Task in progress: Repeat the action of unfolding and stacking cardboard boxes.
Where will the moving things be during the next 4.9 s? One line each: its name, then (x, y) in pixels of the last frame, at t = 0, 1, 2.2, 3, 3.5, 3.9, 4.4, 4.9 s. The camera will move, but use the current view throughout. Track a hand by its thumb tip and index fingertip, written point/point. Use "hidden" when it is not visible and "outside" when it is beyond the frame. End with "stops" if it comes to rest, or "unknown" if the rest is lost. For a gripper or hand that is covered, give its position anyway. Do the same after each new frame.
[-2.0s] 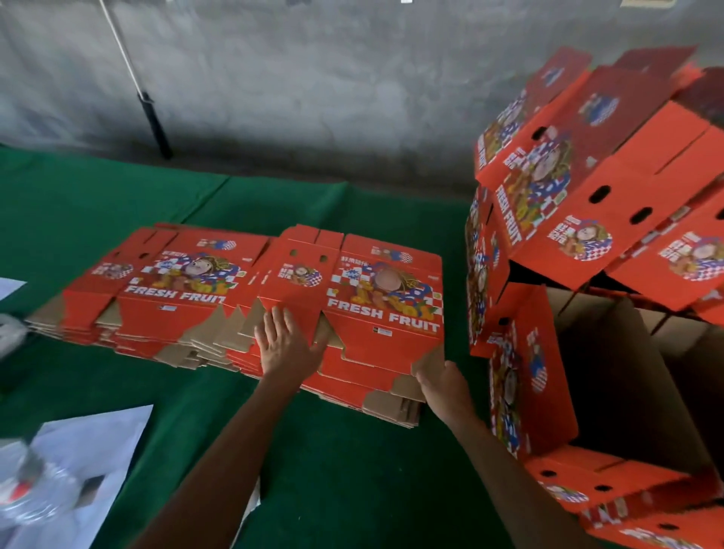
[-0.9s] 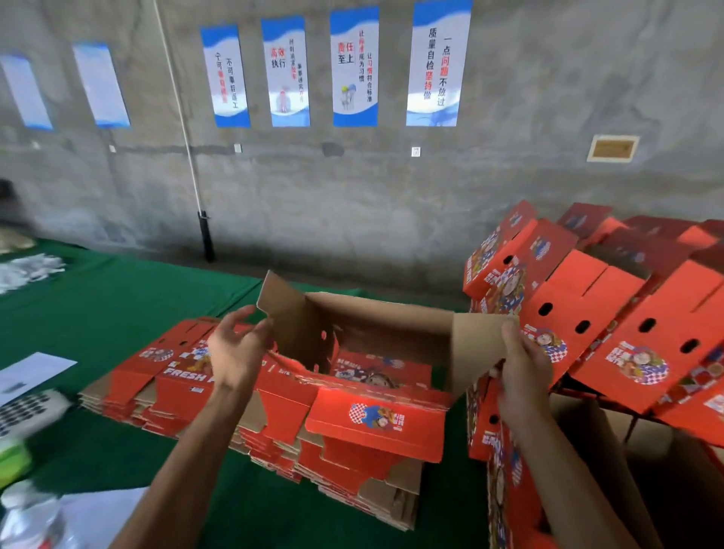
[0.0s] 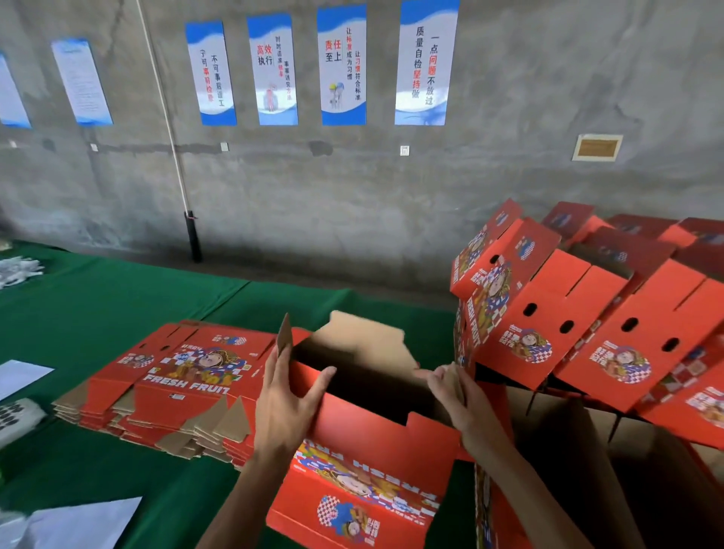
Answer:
red Fresh Fruit cardboard box: (368, 436) (350, 441) (340, 445) (330, 373) (318, 312) (300, 301) (326, 300) (477, 285)
left hand: (330, 370)/(292, 345) (312, 374)/(307, 364) (329, 372)/(302, 350) (261, 283)/(254, 300) (252, 320)/(245, 330) (231, 345)/(229, 337) (237, 353)/(268, 340) (353, 303)/(386, 298)
right hand: (430, 374)/(424, 389) (381, 424)/(392, 409) (420, 437)/(419, 437) (410, 365)/(400, 367) (385, 346)/(384, 297) (373, 360)/(386, 294) (415, 314)/(407, 273) (615, 326)/(608, 265)

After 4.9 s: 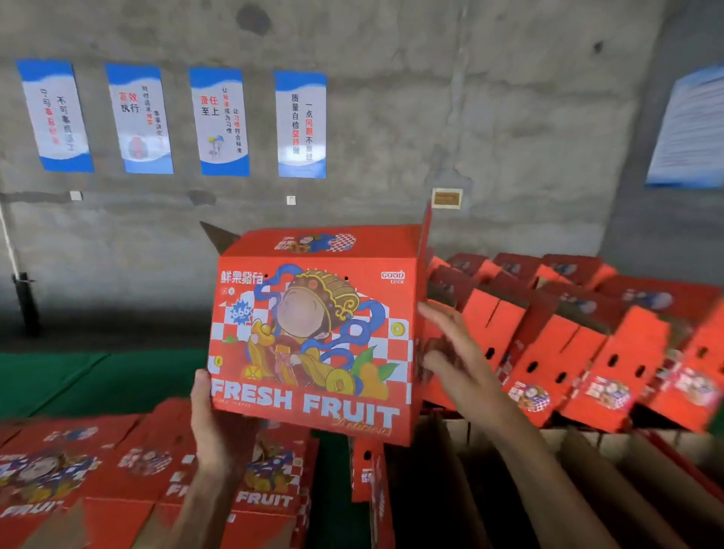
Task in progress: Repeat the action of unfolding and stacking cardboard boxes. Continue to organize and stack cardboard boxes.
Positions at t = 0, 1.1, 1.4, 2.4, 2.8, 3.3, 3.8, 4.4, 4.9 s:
red Fresh Fruit cardboard box: (319, 334) outside outside outside outside hidden hidden hidden hidden
red Fresh Fruit cardboard box: (215, 470) (215, 470) (215, 470) (215, 470) (215, 470) (215, 470) (210, 471) (214, 423) (209, 484)
left hand: (211, 367)/(251, 355) outside outside (661, 453)/(658, 436) (390, 411)/(389, 401) (209, 527)/(197, 456) (155, 530)/(116, 506) (91, 487)/(94, 491) (32, 408)/(49, 396)
right hand: (425, 352)/(413, 306) outside outside outside (423, 434)/(446, 396) (251, 495)/(292, 440) outside/(272, 533) (290, 435)/(286, 406) (306, 372)/(301, 364)

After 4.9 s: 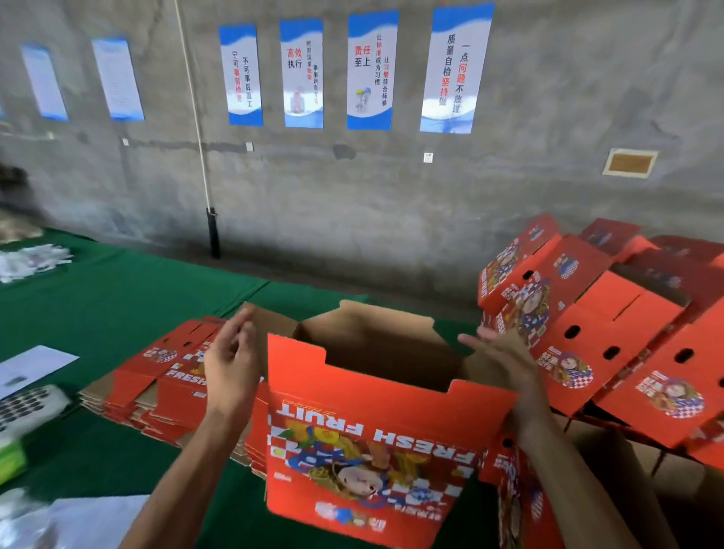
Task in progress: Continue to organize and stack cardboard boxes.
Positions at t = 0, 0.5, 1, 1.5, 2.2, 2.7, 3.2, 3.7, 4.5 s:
red Fresh Fruit cardboard box: (373, 424) (370, 428) (370, 408) (365, 430) (366, 438) (367, 446) (375, 440) (382, 451) (384, 463)
left hand: (252, 319)/(263, 312) (313, 364)/(267, 321) (345, 375)/(344, 364) (337, 357)/(342, 356) (322, 349)/(327, 347) (338, 375)/(306, 354) (338, 343)/(321, 346) (356, 374)/(331, 372) (354, 377)/(344, 385)
right hand: (482, 344)/(473, 334) (469, 359)/(453, 371) (431, 375)/(426, 347) (417, 384)/(409, 370) (443, 382)/(445, 367) (391, 423)/(410, 352) (384, 410)/(385, 334) (402, 401)/(402, 387) (406, 388)/(416, 403)

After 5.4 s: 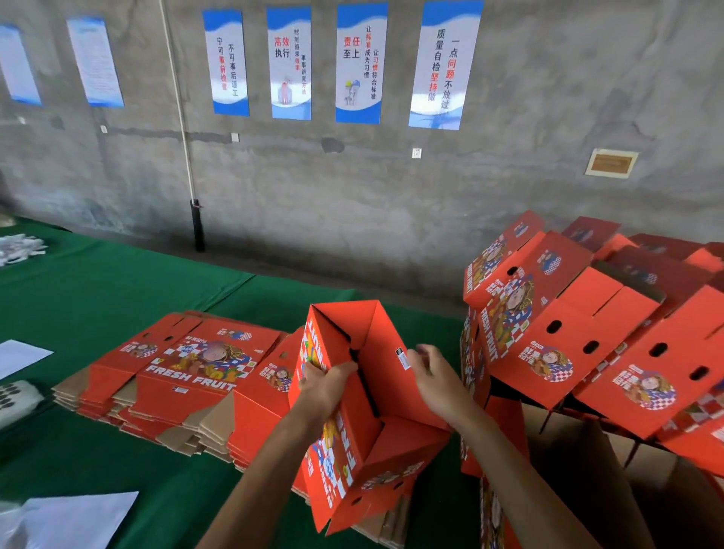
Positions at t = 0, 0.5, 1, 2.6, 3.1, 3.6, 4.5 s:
red Fresh Fruit cardboard box: (364, 413) (361, 421) (358, 418) (373, 304) (358, 302) (476, 247) outside
left hand: (361, 357)/(328, 365) (358, 376)/(336, 372) (335, 335)/(311, 341) (276, 289)/(318, 297) unknown
right hand: (406, 351)/(409, 349) (368, 373)/(392, 356) (369, 335)/(374, 329) (432, 320)/(426, 333) (456, 308)/(444, 293) (603, 283)/(590, 255) outside

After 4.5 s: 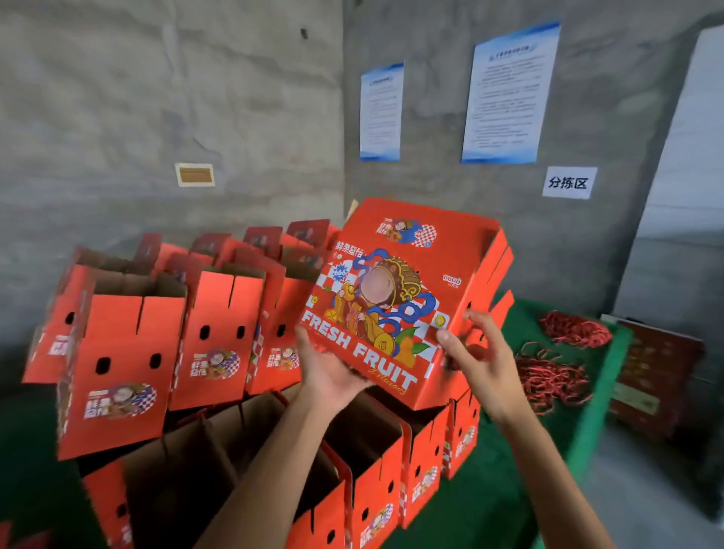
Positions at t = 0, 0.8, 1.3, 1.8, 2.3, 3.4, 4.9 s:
red Fresh Fruit cardboard box: (402, 300) (406, 338) (451, 326) stops
left hand: (310, 316)/(360, 320) (354, 362)/(348, 381) (139, 406)/(130, 398) outside outside unknown
right hand: (438, 335)/(449, 318) (440, 342)/(444, 338) (200, 411)/(220, 377) outside outside outside outside

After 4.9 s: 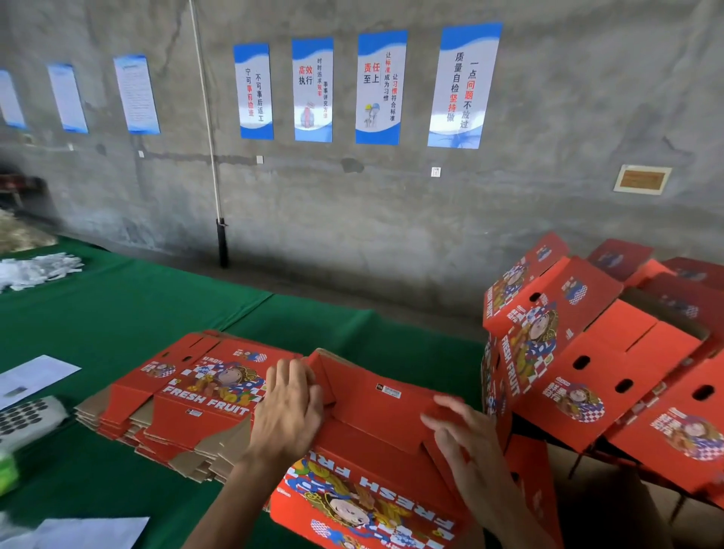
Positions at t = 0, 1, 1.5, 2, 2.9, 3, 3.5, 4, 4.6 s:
red Fresh Fruit cardboard box: (373, 453) (367, 467) (354, 426) (496, 287) outside outside outside outside hidden
red Fresh Fruit cardboard box: hidden outside outside outside outside outside outside outside (385, 449)
left hand: (318, 380)/(312, 387) (339, 379)/(297, 369) (319, 337)/(286, 332) (351, 231)/(354, 233) outside outside outside (471, 405)/(480, 405) (330, 507)/(315, 447)
right hand: (427, 432)/(421, 417) (449, 456)/(439, 488) (454, 435)/(414, 482) (583, 380)/(579, 338) outside outside outside (545, 474)/(561, 444) (424, 524)/(474, 529)

